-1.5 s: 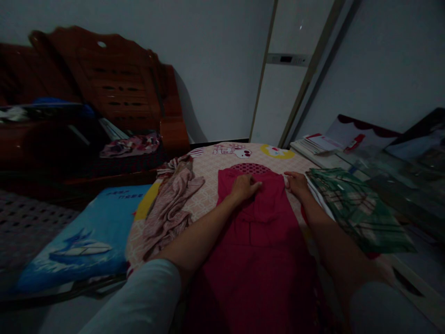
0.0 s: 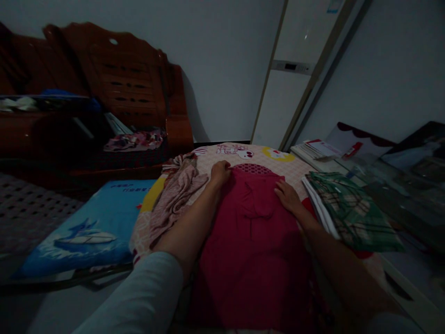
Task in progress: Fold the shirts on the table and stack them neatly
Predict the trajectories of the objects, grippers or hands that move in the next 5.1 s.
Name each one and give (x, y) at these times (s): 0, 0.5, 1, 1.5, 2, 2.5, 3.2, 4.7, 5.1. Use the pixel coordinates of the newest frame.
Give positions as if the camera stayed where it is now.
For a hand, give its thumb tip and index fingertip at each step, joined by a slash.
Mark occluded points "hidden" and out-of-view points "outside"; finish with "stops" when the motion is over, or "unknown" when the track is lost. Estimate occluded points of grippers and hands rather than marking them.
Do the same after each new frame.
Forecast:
magenta shirt: (253, 236) (255, 237) (253, 233) (254, 236) (257, 208) (253, 208) (255, 207) (256, 215) (256, 216)
left hand: (229, 173)/(231, 169) (256, 175)/(255, 176) unknown
right hand: (275, 190)/(273, 183) (283, 231)/(279, 229) (296, 256)/(295, 247) (303, 254)/(299, 249) (291, 176)/(288, 174) (263, 188)/(261, 181) (278, 180)/(277, 177) (284, 202)/(284, 197) (285, 207)/(287, 205)

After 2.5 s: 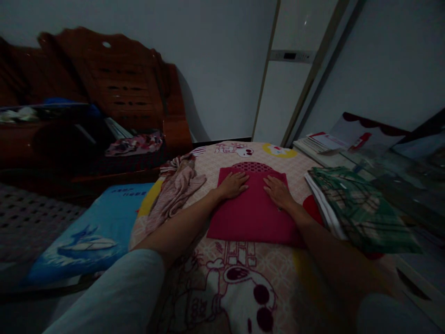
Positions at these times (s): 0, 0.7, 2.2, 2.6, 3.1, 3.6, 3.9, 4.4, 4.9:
magenta shirt: (254, 208) (256, 207) (257, 215) (257, 217) (258, 217) (262, 218) (259, 214) (312, 200) (266, 163)
left hand: (248, 187)/(249, 178) (233, 172)/(233, 170) (230, 193)/(233, 192) (228, 198)/(228, 195) (225, 191)/(226, 187) (253, 230)/(255, 222) (252, 224)/(255, 222) (296, 199)/(291, 202) (221, 98)/(232, 107)
right hand: (264, 187)/(262, 180) (280, 177)/(279, 175) (286, 201)/(286, 195) (287, 206)/(290, 204) (289, 204)/(289, 203) (289, 205)/(288, 204) (294, 202)/(292, 203) (359, 170)/(352, 164) (372, 213)/(362, 207)

